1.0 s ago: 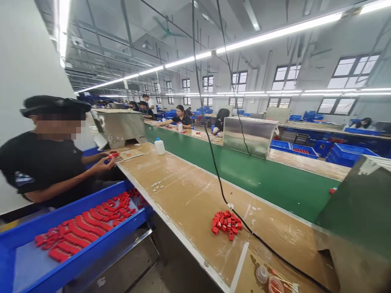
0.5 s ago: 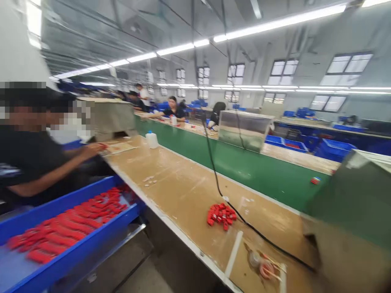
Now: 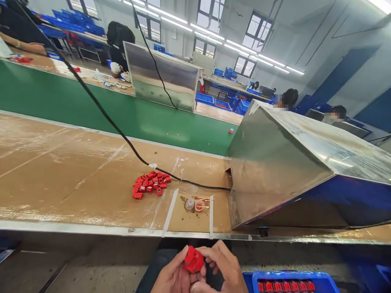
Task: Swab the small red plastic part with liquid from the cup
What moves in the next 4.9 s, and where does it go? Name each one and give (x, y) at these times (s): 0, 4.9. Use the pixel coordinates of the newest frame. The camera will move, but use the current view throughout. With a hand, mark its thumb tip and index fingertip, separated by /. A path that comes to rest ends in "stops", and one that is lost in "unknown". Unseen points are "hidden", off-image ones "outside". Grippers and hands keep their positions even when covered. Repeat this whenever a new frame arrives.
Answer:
small red plastic part: (194, 260) (190, 234)
left hand: (189, 246)/(200, 263) (184, 234)/(197, 232)

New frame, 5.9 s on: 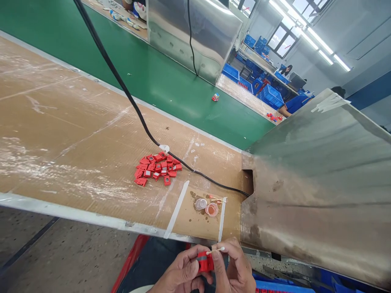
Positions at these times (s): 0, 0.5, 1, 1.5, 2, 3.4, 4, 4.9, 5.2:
cotton swab: (216, 251) (215, 260) (213, 272) (215, 271) (210, 272) (214, 272) (235, 274) (225, 211) (223, 212)
left hand: (199, 265)/(212, 258) (195, 264)/(209, 254) (193, 259)/(207, 252) (195, 257)/(208, 249) (195, 258)/(206, 248) (194, 266)/(206, 252) (192, 264)/(208, 256) (194, 262)/(209, 258) (192, 260)/(208, 255)
right hand: (217, 249)/(216, 251) (219, 259)/(214, 260) (216, 272)/(211, 274) (217, 270)/(212, 275) (213, 269)/(207, 275) (215, 269)/(209, 276) (239, 276)/(240, 275) (224, 208)/(222, 210) (221, 210)/(218, 211)

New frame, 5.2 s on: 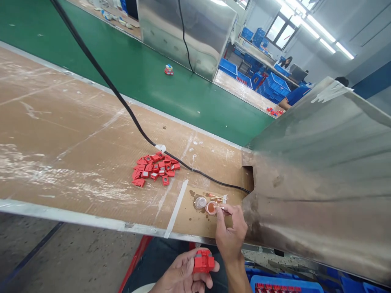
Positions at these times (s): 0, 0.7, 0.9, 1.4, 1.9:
cotton swab: (224, 210) (218, 243) (214, 245) stops
right hand: (221, 207)/(218, 209) (220, 240)/(221, 246) (215, 240)/(217, 247) (211, 240)/(213, 247) (214, 242)/(216, 247)

